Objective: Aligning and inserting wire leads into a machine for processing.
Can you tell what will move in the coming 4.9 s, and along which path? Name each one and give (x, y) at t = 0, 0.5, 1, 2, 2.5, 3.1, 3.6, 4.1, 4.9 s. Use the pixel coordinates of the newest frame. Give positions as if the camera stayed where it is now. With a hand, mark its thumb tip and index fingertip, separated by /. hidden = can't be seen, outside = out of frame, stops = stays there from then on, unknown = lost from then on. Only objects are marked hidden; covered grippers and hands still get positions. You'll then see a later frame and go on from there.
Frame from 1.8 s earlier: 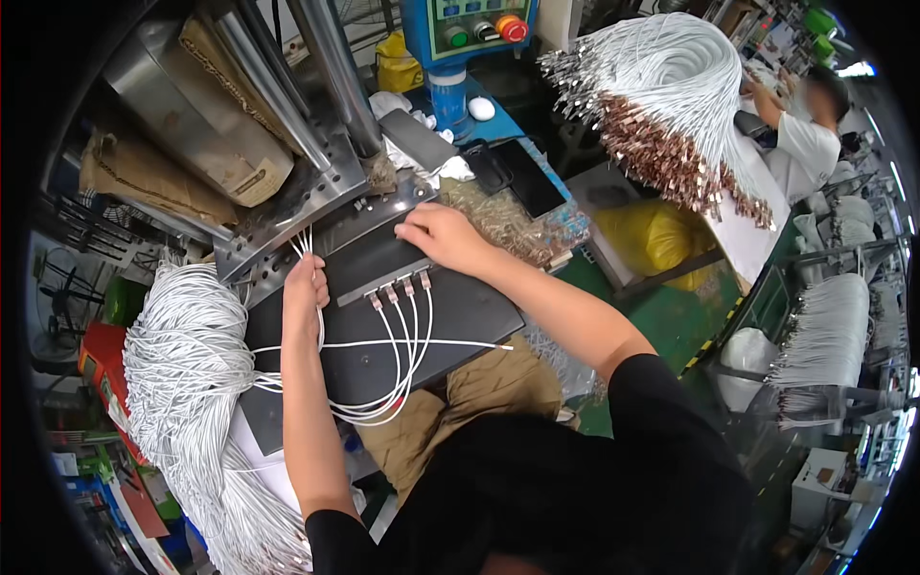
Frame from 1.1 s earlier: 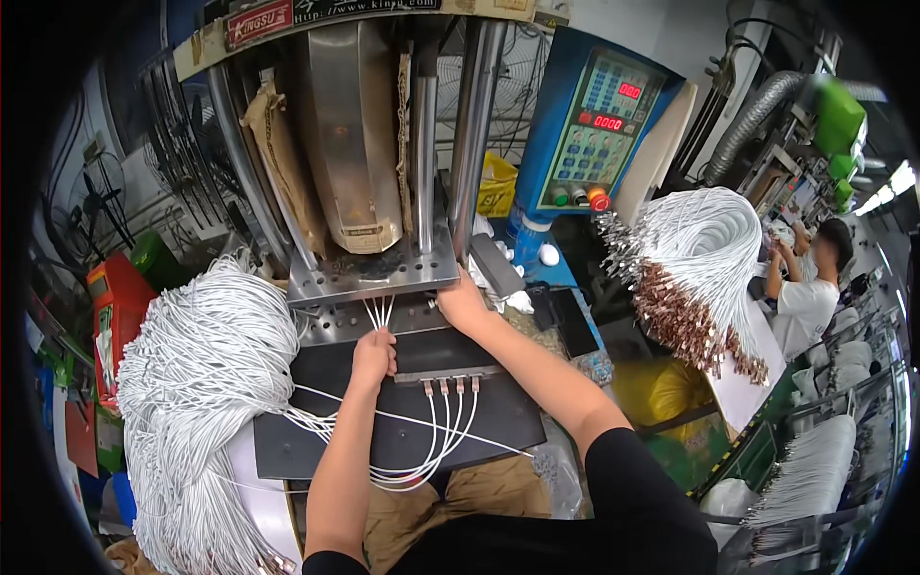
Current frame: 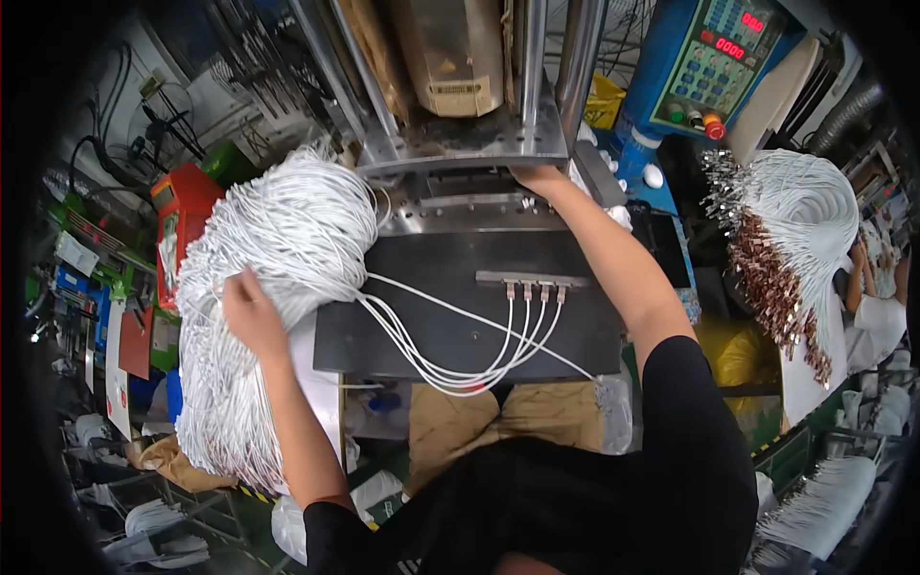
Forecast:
bunch of four white cables: (515, 352) (515, 352) (519, 344) (476, 267) (474, 227) (481, 225) (477, 229) (479, 228) (480, 238)
metal connector jig bar: (532, 279) (532, 279) (532, 279) (468, 180) hidden hidden hidden hidden (468, 153)
metal connector jig bar: hidden (486, 219) (521, 227) stops
white plastic sprue: hidden (496, 209) (527, 221) (513, 227) stops
left hand: (251, 271)/(252, 281) (373, 212)/(370, 204) (509, 339)/(514, 319) (507, 289)/(491, 297) (494, 181)/(486, 187) (460, 181)/(449, 160) (455, 186)/(444, 159) (460, 179)/(457, 156) (468, 257)/(464, 250)
right hand: (500, 150)/(504, 137) (540, 222)/(540, 213) (580, 242)/(580, 223) (516, 180)/(515, 166) (497, 137)/(495, 134) (483, 172)/(478, 157) (477, 185)/(478, 159) (473, 179)/(473, 162) (562, 228)/(557, 210)

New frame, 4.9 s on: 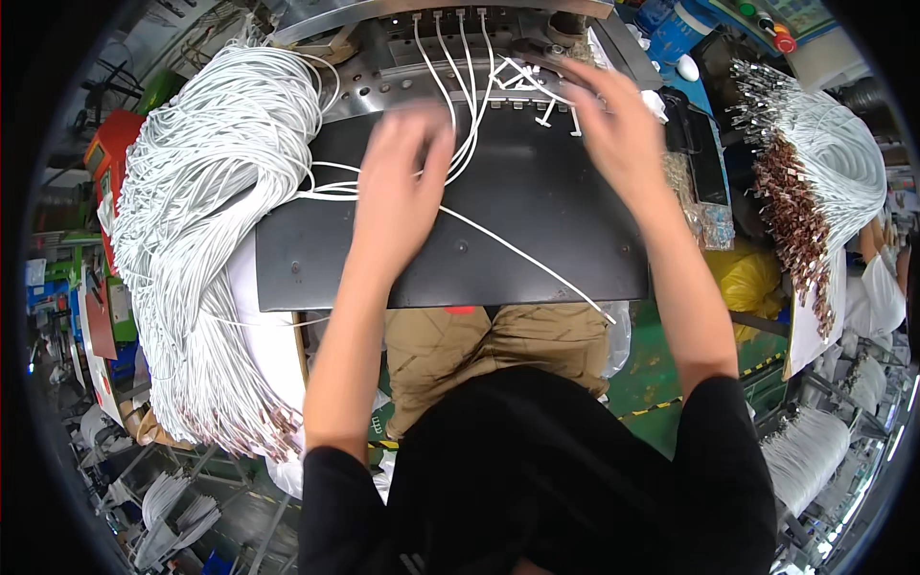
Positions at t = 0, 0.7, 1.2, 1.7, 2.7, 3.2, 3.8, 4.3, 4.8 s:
thick bundle of white cables with copper plugs: (223, 381) (223, 381) (223, 381) (223, 381) (223, 381) (223, 381) (223, 381) (223, 381) (190, 338)
large heap of looped white cables: (223, 151) (223, 151) (223, 151) (223, 151) (223, 151) (223, 151) (212, 167) (207, 151) (194, 167)
single white cable: (532, 259) (532, 259) (532, 259) (532, 259) (574, 181) (536, 183) stops
left hand: (449, 138)/(443, 129) (348, 312)/(361, 312) (352, 316)/(361, 317) (434, 323)/(437, 330) (559, 212)/(557, 194) (206, 331)/(195, 337) (190, 253)/(198, 227) (123, 232)/(154, 223) (182, 222)/(174, 245)
right hand: (582, 105)/(575, 82) (570, 311)/(562, 304) (569, 322)/(558, 313) (512, 384)/(488, 370) (603, 322)/(604, 313) (701, 284)/(693, 277) (306, 268)/(278, 238) (254, 201)/(218, 174) (254, 205)/(216, 180)

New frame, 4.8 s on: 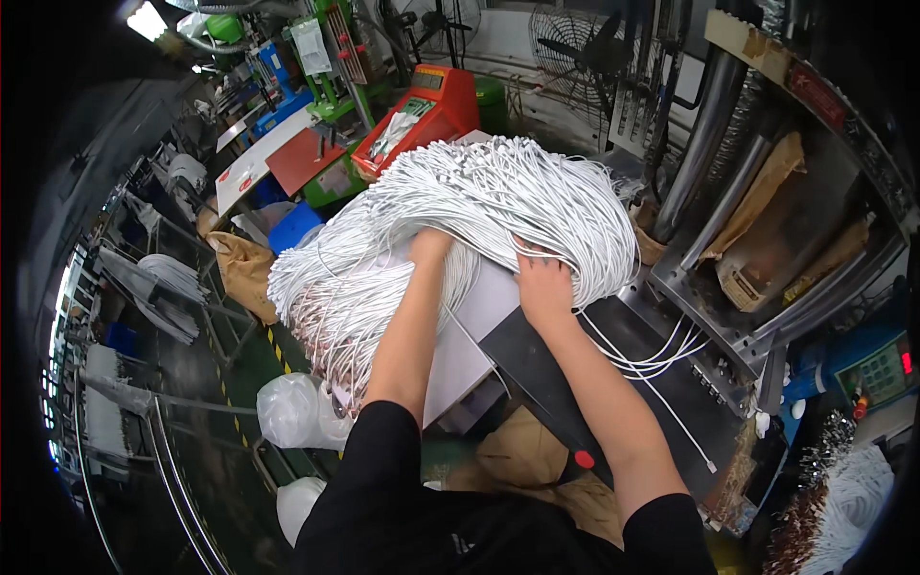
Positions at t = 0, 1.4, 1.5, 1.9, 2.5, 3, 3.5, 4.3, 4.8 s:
thick bundle of white cables with copper plugs: (402, 287) (280, 416) (301, 390) (618, 439) (683, 386) (687, 395) (668, 416) (682, 430) (682, 430)
bunch of four white cables: hidden hidden hidden hidden hidden hidden hidden (692, 383) (644, 452)
left hand: (455, 215)/(427, 215) (100, 304)/(136, 206) (105, 175)/(162, 118) (520, 369)/(531, 331) (598, 348)/(598, 310) (638, 385)/(651, 355) (639, 389)/(636, 383) (682, 378)/(689, 369) (658, 448)/(649, 457)
right hand: (520, 276)/(521, 236) (387, 524)/(351, 482) (410, 536)/(358, 493) (657, 486)/(643, 463) (728, 403)/(716, 395) (683, 421)/(692, 408) (669, 434)/(679, 437) (699, 418)/(711, 412) (663, 440)/(667, 424)

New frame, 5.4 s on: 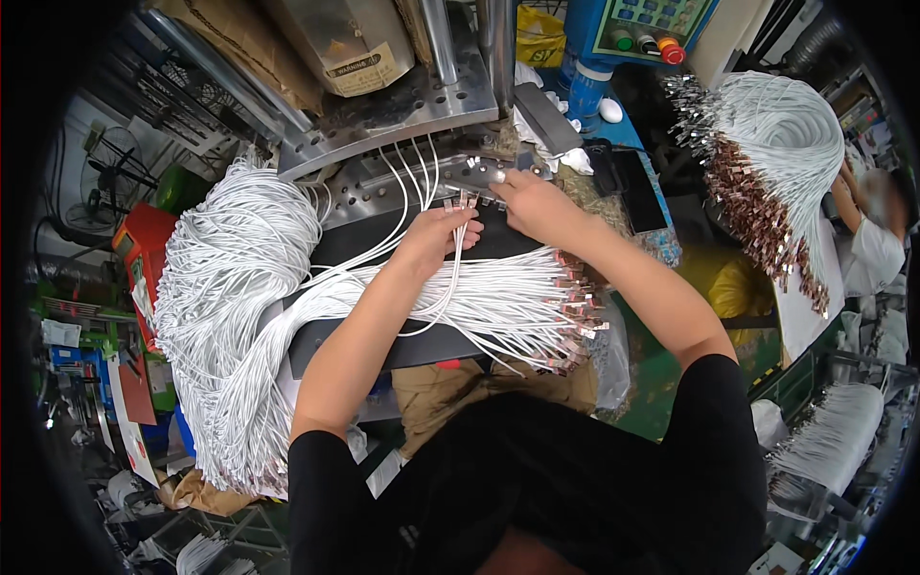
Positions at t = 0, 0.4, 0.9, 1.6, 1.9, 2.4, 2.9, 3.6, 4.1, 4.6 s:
bunch of four white cables: (415, 187) (415, 187) (415, 187) (415, 187) (415, 187) (415, 187) (388, 186) hidden hidden hidden
metal connector jig bar: (480, 196) (474, 189) (480, 194) (487, 201) (485, 198) (476, 216) (476, 216) (472, 215) hidden hidden
bunch of four white cables: (457, 252) (464, 262) (465, 260) (470, 266) (468, 265) (475, 276) (475, 276) (480, 261) (408, 184) (424, 184)
left hand: (470, 210)/(477, 214) (483, 224)/(486, 228) (483, 219)/(487, 230) (474, 225)/(473, 235) (457, 214)/(461, 229) (441, 228)/(423, 228) (394, 182)/(411, 192) (484, 289)/(478, 277) (440, 206)/(423, 216) (413, 157)/(404, 162)
right hand: (503, 202)/(496, 185) (496, 194)/(489, 192) (498, 207)/(491, 195) (494, 224)/(496, 208) (493, 217)/(496, 205) (490, 172)/(494, 155) (438, 92)/(441, 81) (520, 213)/(513, 196) (435, 105)/(437, 104) (430, 131)/(430, 109)

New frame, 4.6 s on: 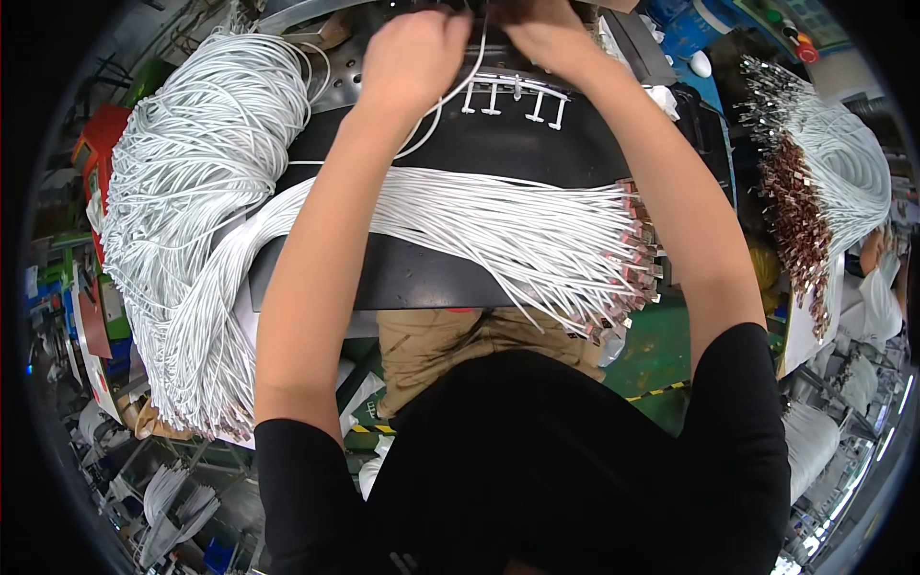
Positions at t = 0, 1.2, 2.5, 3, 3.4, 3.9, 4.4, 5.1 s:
white plastic sprue: (515, 96) (515, 96) (515, 96) (515, 96) (515, 96) (658, 338) hidden hidden
clear plastic bag of scraps: (614, 345) (614, 345) (614, 345) (614, 345) (614, 345) (614, 345) (581, 295) (596, 280)
left hand: (457, 35)/(441, 41) (435, 25)/outside (353, 308)/(360, 307) (390, 311)/(395, 314) (517, 276)/(541, 186) (511, 251)/(515, 167) (505, 257)/(495, 164) (506, 256)/(490, 163)
right hand: (488, 10)/outside (474, 27)/(486, 12) (582, 335)/(579, 309) (599, 309)/(595, 301) (538, 159)/(528, 125) (656, 316)/(646, 329) (539, 323)/(544, 321) (560, 295)/(557, 301)

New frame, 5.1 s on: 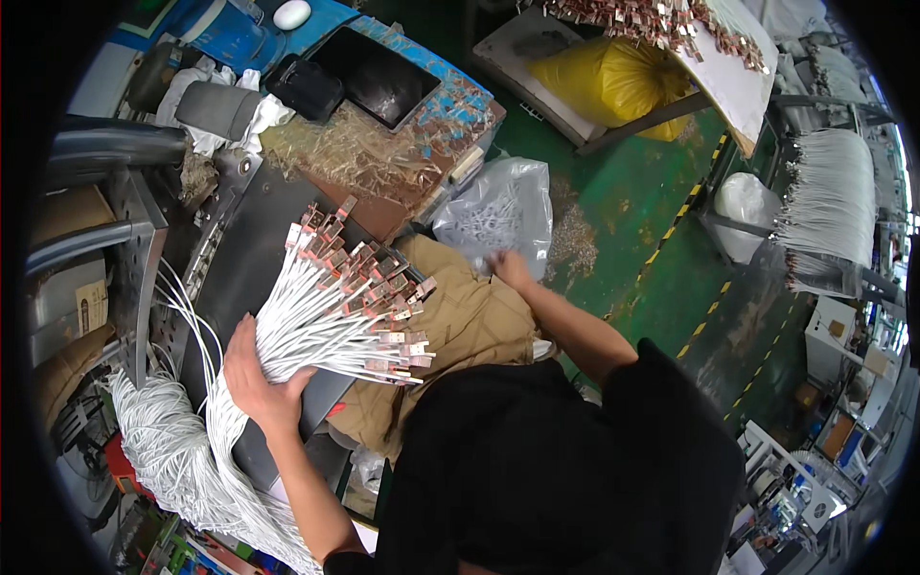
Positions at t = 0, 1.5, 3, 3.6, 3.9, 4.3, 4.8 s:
clear plastic bag of scraps: (496, 218) (539, 179) (521, 204) (498, 231) (490, 276) stops
small bunch of white cables: hidden hidden hidden hidden hidden (223, 306) (225, 335)
left hand: (319, 360)/(248, 321) (319, 365)/(248, 325) (319, 362)/(247, 322) (236, 367)/(231, 354) (218, 353)/(217, 353) (213, 363)/(210, 366) (211, 360)/(213, 358)
right hand: (482, 258)/(486, 263) (576, 186)/(567, 181) (525, 279)/(516, 234) (516, 181)/(508, 177) (236, 331)/(193, 307) (261, 245)/(258, 238) (248, 339)/(222, 299)

